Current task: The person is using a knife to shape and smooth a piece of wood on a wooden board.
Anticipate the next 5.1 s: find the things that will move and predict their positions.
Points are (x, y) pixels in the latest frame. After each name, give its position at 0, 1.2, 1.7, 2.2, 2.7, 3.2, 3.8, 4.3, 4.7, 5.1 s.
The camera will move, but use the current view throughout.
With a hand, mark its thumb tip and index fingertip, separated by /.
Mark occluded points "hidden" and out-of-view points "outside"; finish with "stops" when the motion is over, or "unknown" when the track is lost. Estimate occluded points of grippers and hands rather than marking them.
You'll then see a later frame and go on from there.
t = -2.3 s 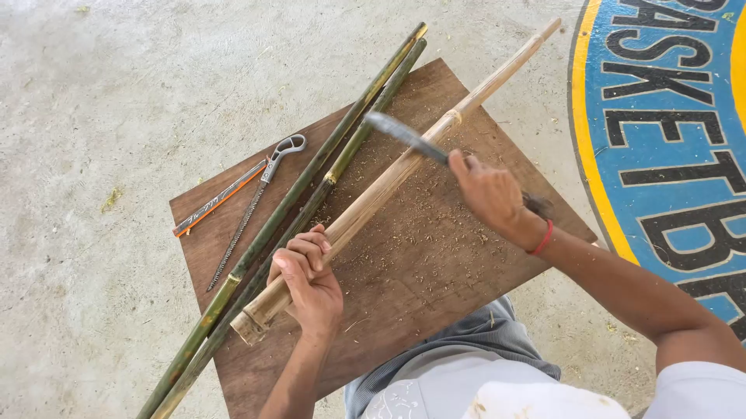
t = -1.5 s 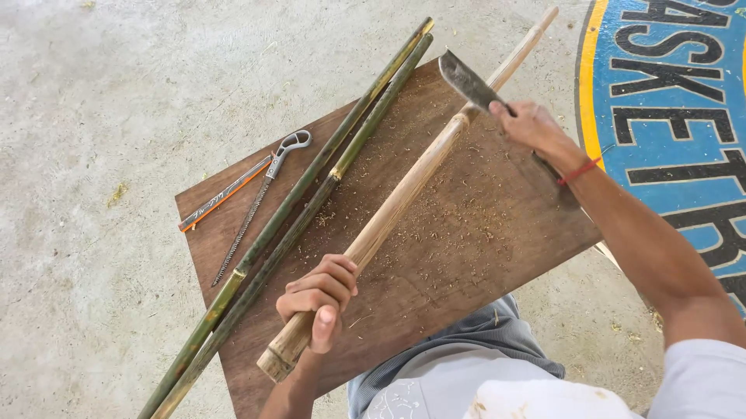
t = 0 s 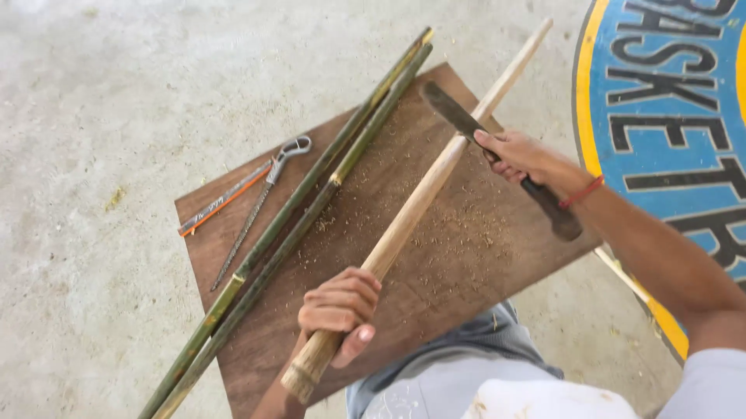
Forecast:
pale shaved bamboo stick: (422, 196) (412, 193) (408, 187) (398, 174) (402, 183) (393, 170) (394, 173) (385, 169) (395, 177) (394, 175)
large machete-like knife: (484, 141) (499, 126) (495, 128) (491, 142) (489, 138) (429, 175) (495, 130) (509, 114) (482, 141) (444, 160)
left hand: (373, 324)/(361, 334) (346, 329)/(343, 337) (348, 321)/(342, 331) (274, 277)/(294, 300) (293, 283)/(307, 305) (238, 257)/(269, 267) (252, 265)/(275, 271) (228, 261)/(250, 261) (266, 269)/(279, 269) (273, 268)/(282, 269)
right hand: (480, 128)/(494, 151) (494, 133)/(509, 157) (490, 142)/(509, 166) (485, 141)/(501, 163) (477, 143)/(491, 164) (447, 184)/(449, 182) (507, 143)/(503, 125) (508, 117)/(517, 121) (480, 129)/(479, 142) (443, 157)/(451, 163)

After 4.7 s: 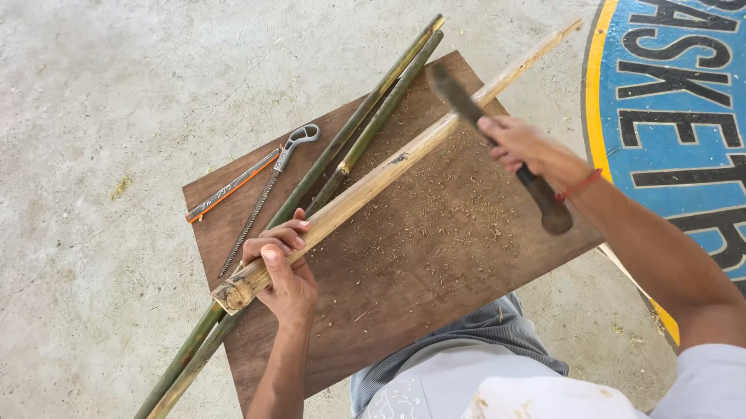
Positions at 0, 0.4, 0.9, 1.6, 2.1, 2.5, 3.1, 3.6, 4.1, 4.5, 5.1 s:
pale shaved bamboo stick: (400, 163) (400, 161) (395, 165) (397, 172) (399, 179) (403, 174) (412, 183) (419, 184) (407, 173) (393, 163) (388, 159)
large machete-like knife: (487, 132) (449, 149) (445, 154) (455, 139) (488, 121) (444, 153) (506, 122) (466, 157) (494, 120) (442, 154) (444, 148)
left hand: (270, 252)/(283, 253) (277, 251)/(287, 253) (274, 252)/(285, 249) (295, 263)/(297, 262) (316, 281)/(315, 274) (335, 295)/(329, 282) (355, 319)/(339, 304) (376, 327)/(364, 318) (328, 298)/(323, 290) (282, 260)/(289, 259) (255, 257)/(256, 249)
right hand: (486, 119)/(485, 132) (448, 146)/(456, 152) (473, 154)/(474, 144) (477, 147)/(469, 133) (498, 126)/(498, 110) (474, 150)/(473, 149) (514, 128)/(520, 152) (483, 165)/(488, 167) (505, 129)/(511, 153) (465, 160)/(462, 146) (466, 156)/(464, 143)

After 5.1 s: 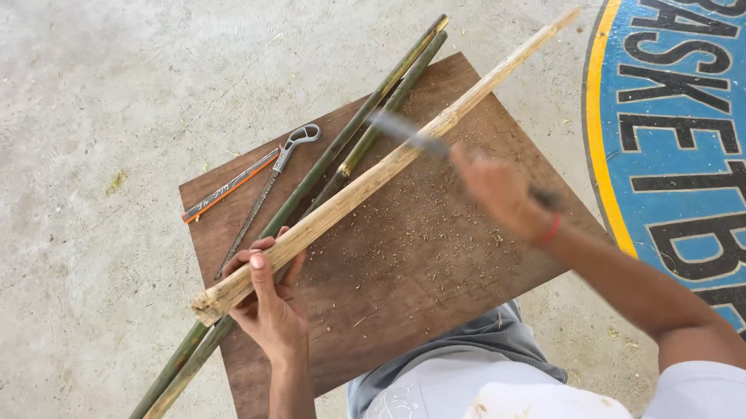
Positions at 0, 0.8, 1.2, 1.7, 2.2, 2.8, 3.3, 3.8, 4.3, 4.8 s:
large machete-like knife: (448, 152) (467, 134) (473, 118) (471, 112) (485, 109) (484, 106) (486, 107) (443, 132) (432, 157) (459, 121)
left hand: (257, 262)/(257, 253) (230, 261)/(262, 266) (237, 267)/(264, 270) (252, 266)/(280, 273) (247, 269)/(270, 266) (265, 266)/(270, 263) (252, 254)/(259, 252) (252, 258)/(259, 258) (252, 291)/(280, 298) (251, 292)/(278, 305)
right hand: (469, 161)/(468, 148) (466, 122)/(473, 129) (471, 119)/(476, 135) (468, 112)/(473, 125) (475, 108)/(478, 121) (474, 100)/(475, 111) (476, 102)/(476, 117) (440, 124)/(443, 137) (453, 157)/(450, 153) (467, 130)/(466, 124)

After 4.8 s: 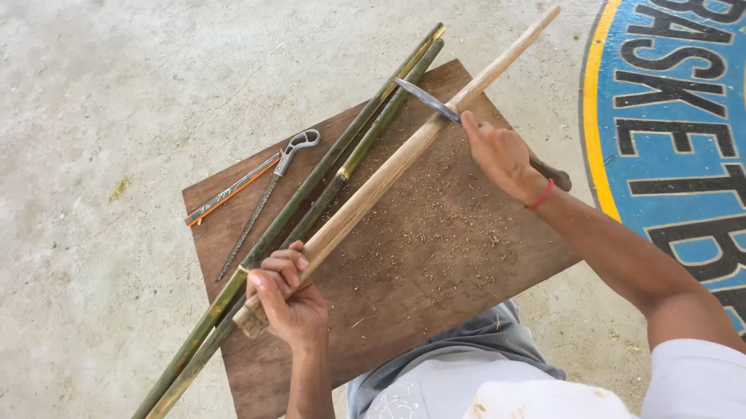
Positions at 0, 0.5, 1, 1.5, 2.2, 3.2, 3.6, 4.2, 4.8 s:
pale shaved bamboo stick: (399, 163) (398, 163) (403, 175) (405, 176) (413, 185) (407, 155) (405, 161) (395, 164) (391, 164)
large machete-like knife: (463, 121) (454, 131) (472, 122) (460, 136) (477, 129) (475, 126) (459, 157) (478, 130) (454, 135)
left hand: (257, 280)/(282, 295) (250, 277)/(277, 297) (295, 304)/(305, 314) (299, 305)/(310, 315) (338, 334)/(327, 338) (234, 270)/(262, 272) (233, 269)/(260, 266) (229, 267)/(263, 288) (217, 268)/(245, 294)
right hand: (470, 130)/(469, 124) (473, 136)/(468, 124) (484, 134)/(483, 132) (473, 134)/(468, 129) (484, 130)/(481, 126) (468, 120)/(461, 125) (458, 141)/(455, 151) (473, 120)/(467, 130) (451, 129)/(444, 139)

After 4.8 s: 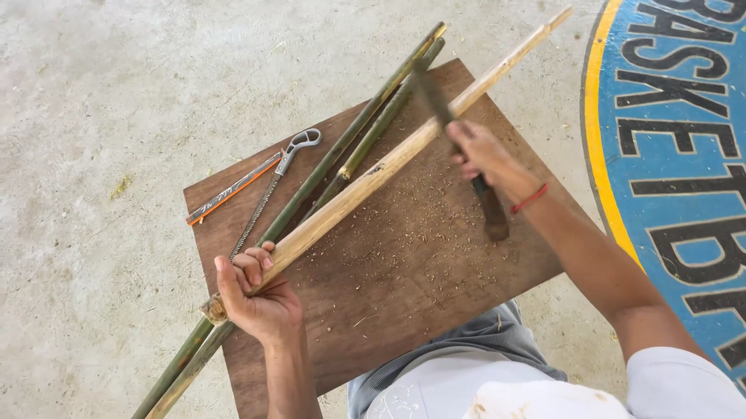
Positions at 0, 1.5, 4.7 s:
pale shaved bamboo stick: (390, 163) (398, 143) (312, 237)
large machete-like knife: (453, 135) (438, 156) (460, 131)
left hand: (216, 266)/(243, 292) (273, 229)/(268, 224) outside/(109, 408)
right hand: (451, 129)/(444, 139) (424, 143)/(413, 164) (454, 132)/(464, 130)

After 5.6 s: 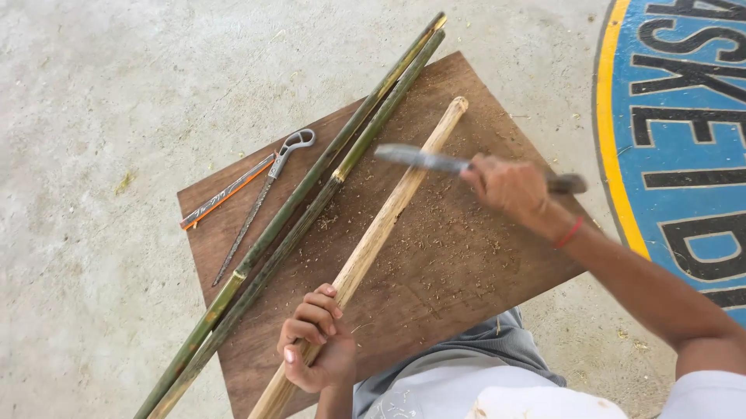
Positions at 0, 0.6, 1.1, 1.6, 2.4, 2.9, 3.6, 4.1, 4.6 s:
pale shaved bamboo stick: (364, 254) (359, 253) (352, 253) (365, 251) (379, 234) (395, 213) (394, 214) (401, 213) (394, 217)
large machete-like knife: (464, 166) (498, 121) (460, 181) (462, 194) (517, 119) (477, 151) (496, 111) (480, 141) (525, 101)
left hand: (293, 350)/(319, 343) (290, 344)/(314, 339) (269, 308)/(298, 310) (308, 293)/(324, 298) (321, 299)/(330, 293) (347, 270)/(363, 284) (337, 279)/(353, 294) (348, 271)/(363, 287) (334, 286)/(353, 301)
right hand: (468, 173)/(486, 180) (484, 123)/(514, 131) (473, 191)/(474, 176) (467, 201)/(483, 195) (521, 121)/(530, 135) (485, 156)/(503, 160) (506, 116)/(506, 120) (484, 146)/(503, 148) (520, 112)/(531, 122)

